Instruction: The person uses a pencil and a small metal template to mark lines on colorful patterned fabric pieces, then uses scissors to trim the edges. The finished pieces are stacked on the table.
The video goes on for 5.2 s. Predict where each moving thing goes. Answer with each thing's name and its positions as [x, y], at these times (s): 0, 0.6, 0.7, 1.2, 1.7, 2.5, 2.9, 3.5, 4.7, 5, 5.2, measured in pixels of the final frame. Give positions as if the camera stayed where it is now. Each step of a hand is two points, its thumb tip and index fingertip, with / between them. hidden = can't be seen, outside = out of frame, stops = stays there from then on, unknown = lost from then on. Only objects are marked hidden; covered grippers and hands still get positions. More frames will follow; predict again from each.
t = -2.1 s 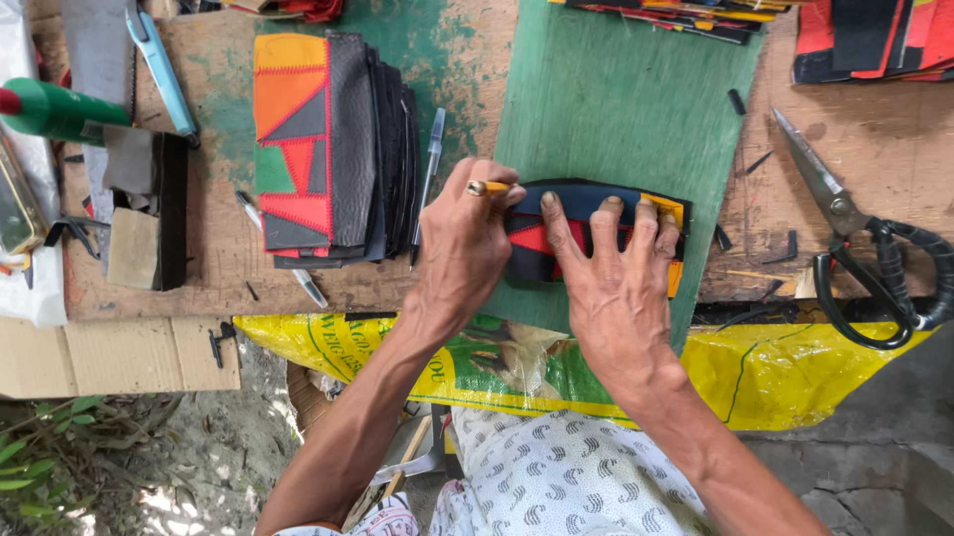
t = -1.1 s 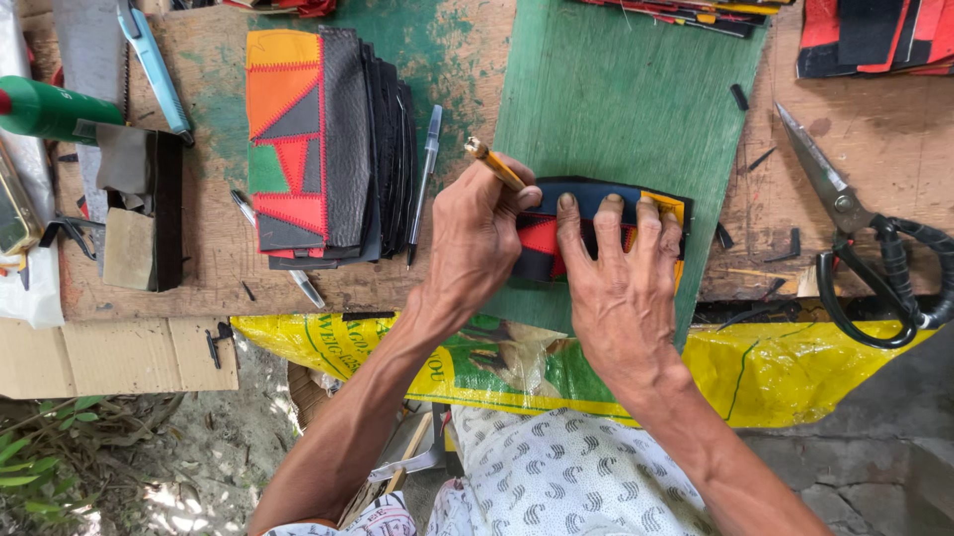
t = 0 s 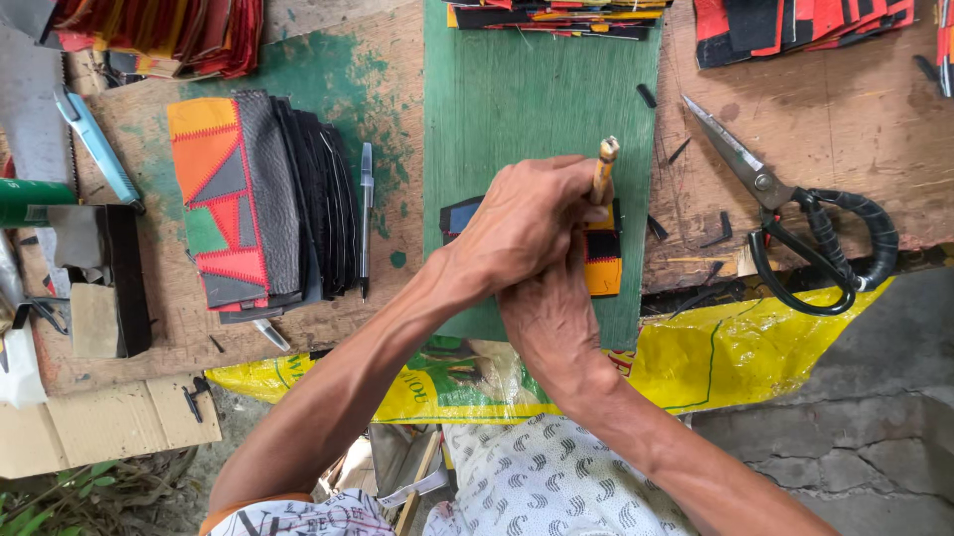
yellow pencil: [604, 174] [531, 161] [395, 163] [369, 238] [466, 233] [531, 223] [517, 93] [505, 221] [423, 368] stops
blue template with yellow tip: [465, 216] [533, 199] [548, 196] [607, 182] [608, 186] [608, 175] [631, 216] stops
black-handled scissors: [774, 194] [774, 194] [774, 194] [774, 194] [774, 194] [774, 194] [774, 194] [792, 202] [631, 393] [605, 390] [602, 384]
patchwork piece with yellow corner and green triangle: [593, 262] [593, 262] [593, 262] [593, 262] [593, 262] [593, 262] [593, 262] [538, 273] [437, 299] [451, 314] [457, 315]
left hand: [585, 217]/[604, 195] [561, 203]/[587, 166] [479, 179]/[474, 166] [449, 226]/[443, 221] [490, 239]/[483, 226] [572, 227]/[565, 217] [502, 140]/[512, 112] [499, 223]/[508, 194] [499, 333]/[481, 270] [513, 353]/[501, 296] [521, 356]/[510, 303]
right hand: [514, 290]/[508, 242] [553, 277]/[541, 256] [586, 233]/[567, 209] [636, 210]/[624, 189] [617, 228]/[619, 187] [616, 223]/[622, 179] [706, 214]/[698, 178] [835, 290]/[853, 246] [579, 465]/[587, 430] [555, 448]/[573, 409] [552, 436]/[572, 402]

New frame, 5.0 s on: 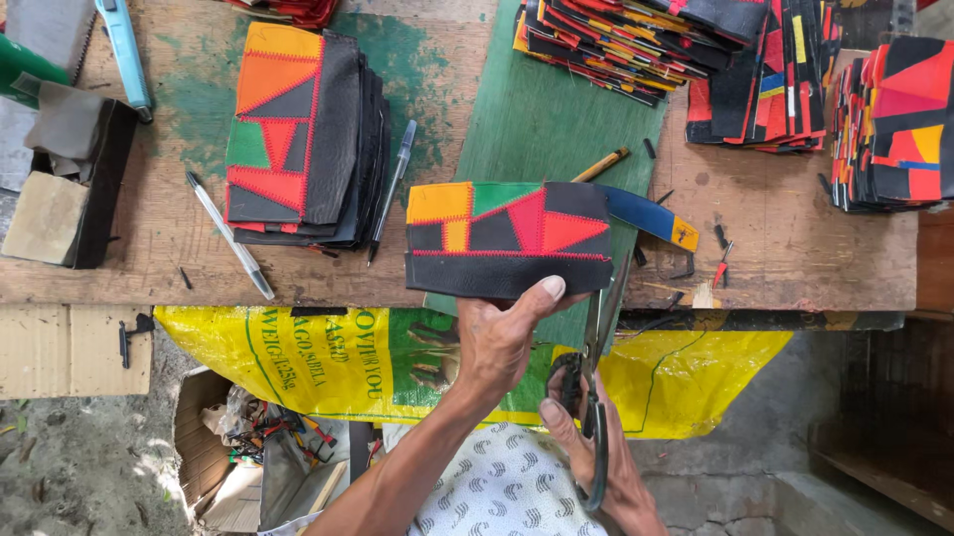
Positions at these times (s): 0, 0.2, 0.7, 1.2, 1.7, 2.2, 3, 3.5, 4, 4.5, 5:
yellow pencil: [593, 171] [593, 171] [593, 171] [593, 171] [593, 171] [593, 171] [593, 171] [593, 171] [593, 171] [583, 177] outside
black-handled scissors: [590, 362] [589, 356] [589, 355] [622, 345] [602, 358] [599, 356] [679, 345] [669, 327] [731, 279] [736, 261] [737, 246]
patchwork piece with yellow corner and green triangle: [508, 238] [508, 245] [512, 247] [543, 216] [493, 304] [500, 324] [511, 310] [528, 273] outside stops
left hand: [554, 280]/[547, 236] [556, 288]/[549, 247] [560, 287]/[555, 252] [534, 289]/[526, 238] [496, 287]/[524, 244] [508, 320]/[545, 280] [474, 308]/[513, 237] [498, 262]/[512, 220] outside [522, 239]/[533, 200] [175, 73]/[189, 49]
right hand: [545, 407]/[554, 384] [543, 396]/[555, 377] [559, 380]/[554, 387] [575, 374]/[576, 391] [567, 423]/[577, 398] [562, 398]/[568, 399] [645, 368]/[665, 394] [636, 359]/[651, 367] [739, 327]/[800, 312] [754, 301]/[795, 279] [751, 275]/[762, 255]

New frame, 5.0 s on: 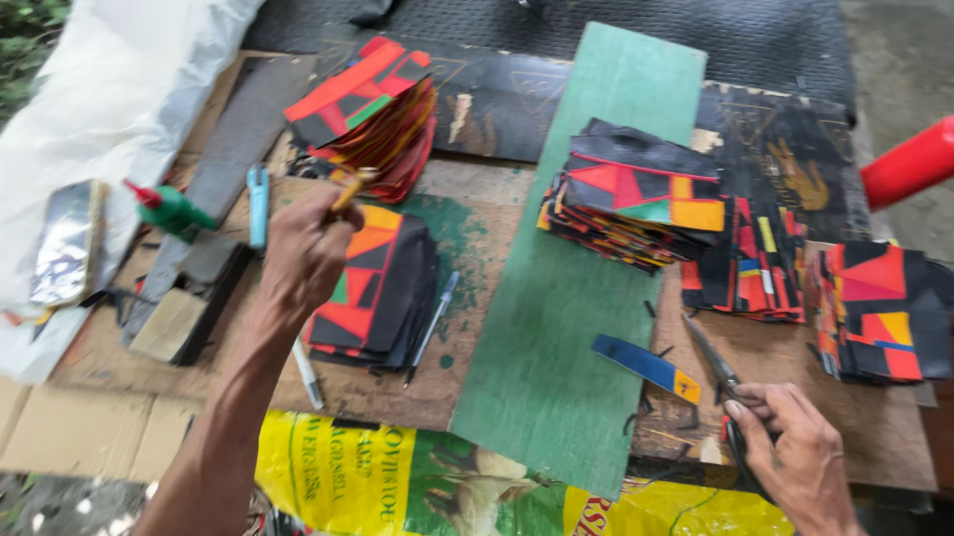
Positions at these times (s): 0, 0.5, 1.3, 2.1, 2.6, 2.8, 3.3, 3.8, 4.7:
yellow pencil: [347, 194] [414, 231] [504, 330] [582, 304] [560, 313] [562, 314] [560, 315] [561, 317] [560, 329]
blue template with yellow tip: [647, 366] [649, 367] [678, 388] [580, 342] [564, 351] stops
patchwork piece with orange end and green square: [362, 283] [367, 291] [552, 373] [551, 375] [548, 379] stops
left hand: [339, 229]/[350, 217] [385, 244]/[399, 210] [509, 357]/[489, 342] [554, 325]/[556, 320] [538, 331]/[532, 325] [540, 331]/[531, 325] [538, 333]/[531, 327] [523, 336]/[534, 324] [520, 336]/[532, 328]
right hand: [736, 407]/[743, 391] [660, 392]/[675, 366] [690, 408]/[695, 394] [568, 418]/[558, 382] [560, 408]/[557, 377] [558, 413]/[555, 380] stops

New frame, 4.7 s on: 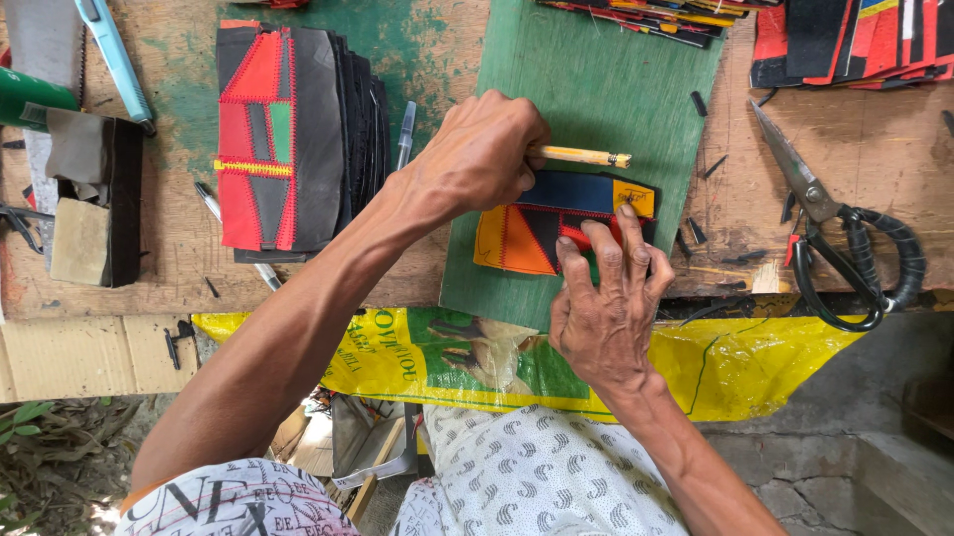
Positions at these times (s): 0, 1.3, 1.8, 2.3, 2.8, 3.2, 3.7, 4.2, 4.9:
yellow pencil: [575, 155] [571, 153] [575, 157] [579, 163] [413, 66] [474, 151] [513, 171] [515, 137] [750, 158]
blue template with yellow tip: [581, 192] [585, 192] [578, 195] [575, 193] [569, 194] [571, 195] [576, 188] [581, 198] [542, 186]
left hand: [516, 175]/[533, 159] [521, 175]/[531, 165] [517, 173]/[530, 162] [510, 178]/[521, 166] [464, 104]/[479, 115] [496, 176]/[499, 162] [509, 200]/[516, 181] [539, 175]/[535, 158] [683, 181]/[707, 157]
right hand: [574, 283]/[564, 246] [573, 285]/[567, 243] [572, 284]/[565, 201] [563, 277]/[549, 198] [563, 283]/[537, 196] [559, 285]/[542, 201] [557, 279]/[543, 196] [559, 281]/[546, 209] [554, 271]/[548, 207]

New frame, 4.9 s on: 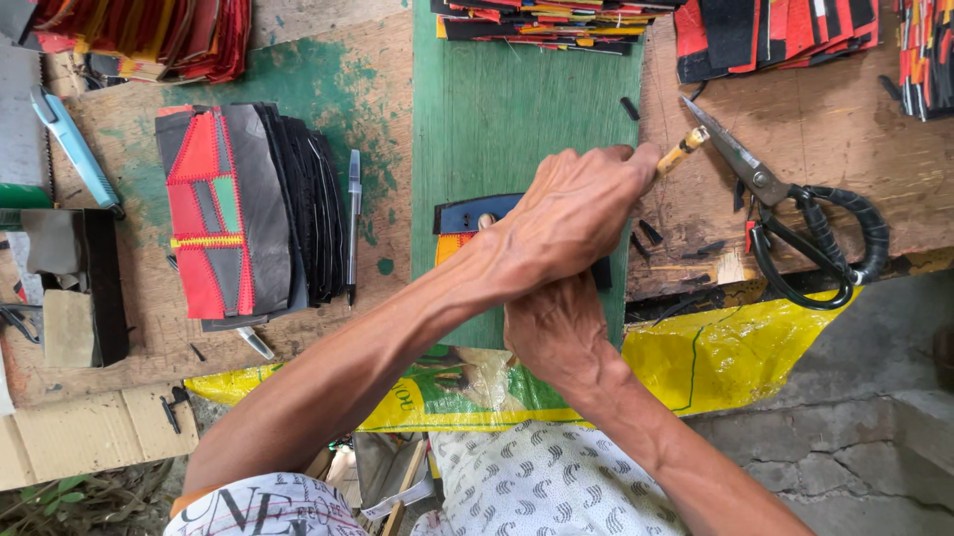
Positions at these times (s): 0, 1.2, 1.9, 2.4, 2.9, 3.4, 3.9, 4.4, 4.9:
yellow pencil: [674, 156] [613, 121] [579, 115] [586, 127] [442, 169] [443, 174] [396, 206] [398, 219] [407, 222]
blue template with yellow tip: [484, 211] [459, 219] [577, 214] [578, 212] [517, 220] [514, 221] stops
left hand: [616, 187]/[634, 161] [591, 178]/[591, 153] [562, 164]/[572, 150] [552, 179]/[562, 164] [445, 201]/[454, 187] [439, 206]/[438, 183] [432, 207]/[426, 199] [419, 227]/[417, 209] [430, 232]/[424, 217]

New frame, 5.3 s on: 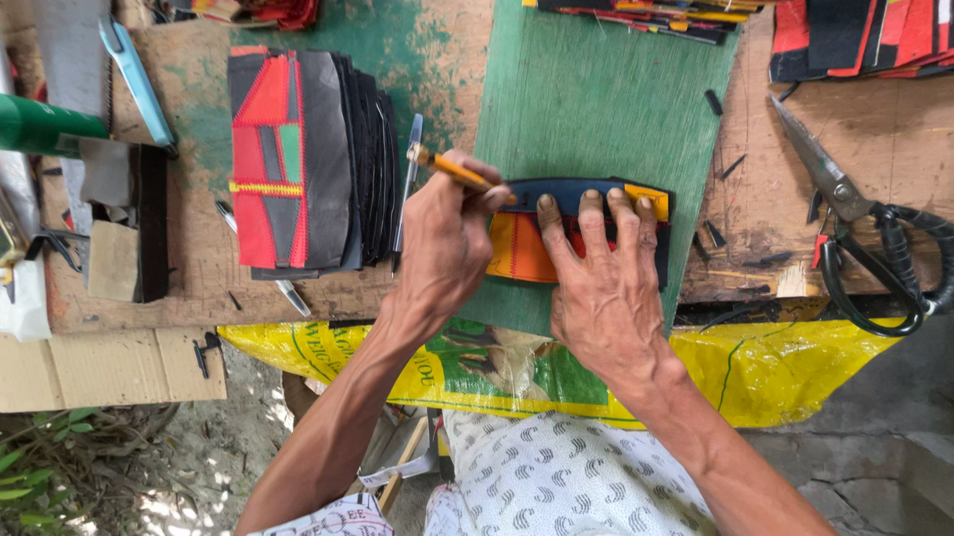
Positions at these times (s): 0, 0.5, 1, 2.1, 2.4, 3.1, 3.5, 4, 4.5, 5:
yellow pencil: [462, 173] [498, 193] [636, 148] [728, 198] [494, 75] [459, 174] [509, 191] [602, 155] [613, 157] [703, 206]
blue template with yellow tip: [581, 195] [584, 200] [645, 207] [513, 192] [639, 175] [686, 161] [689, 162] [689, 162] [689, 161] [692, 149]
left hand: [498, 194]/[492, 185] [525, 203]/[521, 189] [662, 177]/[654, 170] [663, 214]/[700, 202] [548, 117]/[549, 101] [498, 179]/[494, 178] [519, 200]/[515, 189] [650, 174]/[647, 158] [654, 175]/[650, 162] [657, 230]/[681, 199]
right hand: [566, 286]/[548, 203] [564, 285]/[550, 203] [553, 277]/[556, 219] [553, 285]/[548, 241] [653, 220]/[638, 188] [690, 201]/[689, 175] [693, 200]/[690, 174] [681, 209]/[696, 172] [680, 205]/[695, 168] [696, 197]/[703, 160]

